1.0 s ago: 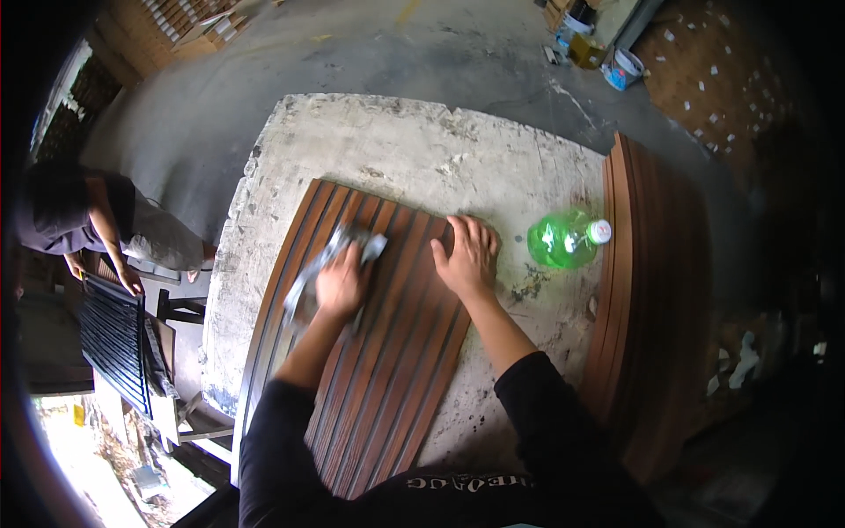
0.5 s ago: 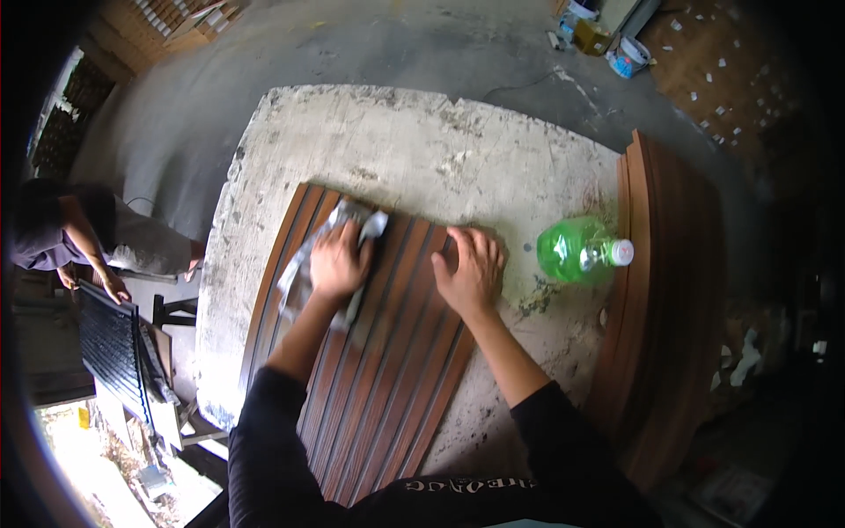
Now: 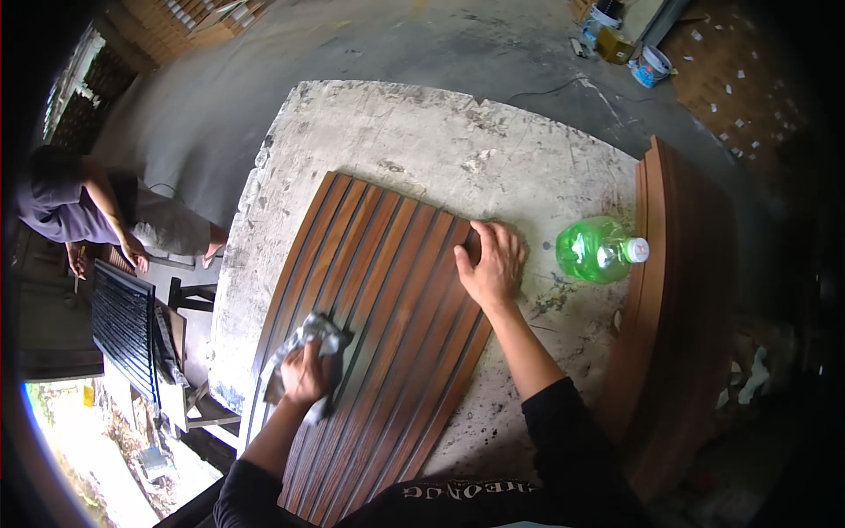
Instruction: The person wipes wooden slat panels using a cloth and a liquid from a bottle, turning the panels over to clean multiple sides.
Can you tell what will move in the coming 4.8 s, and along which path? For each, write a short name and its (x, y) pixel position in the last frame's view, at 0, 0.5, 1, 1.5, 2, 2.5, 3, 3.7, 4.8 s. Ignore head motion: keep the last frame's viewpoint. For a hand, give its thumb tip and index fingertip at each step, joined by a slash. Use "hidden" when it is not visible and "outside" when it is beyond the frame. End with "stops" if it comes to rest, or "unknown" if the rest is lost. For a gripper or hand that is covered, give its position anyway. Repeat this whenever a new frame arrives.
grey cloth rag: (306, 359) (332, 219) (322, 232) (293, 424) (338, 456) (209, 512) (327, 401) (405, 425) (424, 425)
left hand: (332, 349)/(319, 330) (361, 188)/(353, 176) (353, 209)/(348, 202) (300, 411)/(291, 403) (346, 437)/(334, 430) (212, 519)/(176, 513) (379, 426)/(343, 396) (370, 421)/(372, 384) (418, 448)/(405, 399)
right hand: (461, 249)/(479, 222) (453, 253)/(468, 229) (458, 251)/(472, 225) (451, 256)/(471, 220) (431, 301)/(438, 267) (452, 363)/(464, 325) (465, 402)/(482, 368) (419, 432)/(414, 393) (430, 461)/(430, 420)

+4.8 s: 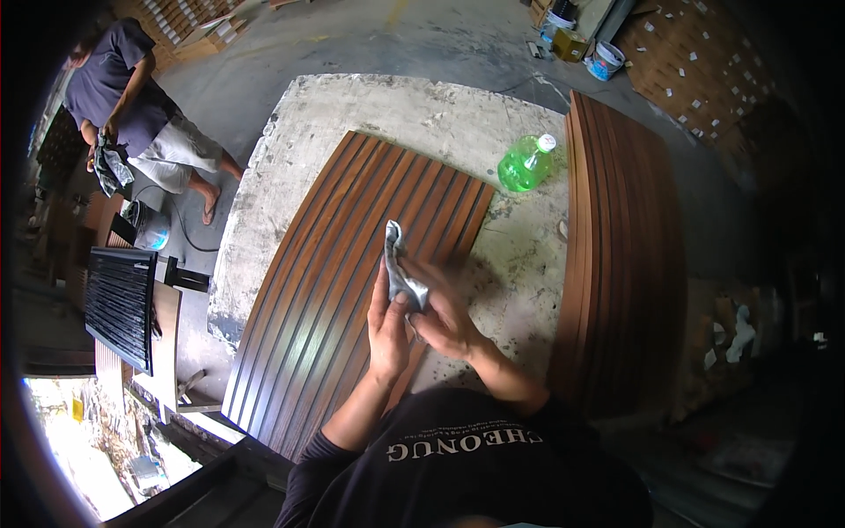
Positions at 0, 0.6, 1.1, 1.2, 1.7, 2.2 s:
grey cloth rag: (403, 273) (401, 282) (402, 277) (399, 277) (381, 181) (400, 252)
left hand: (399, 294)/(387, 261) (314, 267)/(341, 258) (345, 272)/(331, 255) (343, 269)/(329, 251) (308, 215)/(310, 198) (392, 318)/(393, 304)
right hand: (411, 314)/(406, 260) (475, 225)/(459, 221) (445, 248)/(459, 220) (441, 246)/(456, 220) (459, 169)/(461, 160) (419, 337)/(415, 291)

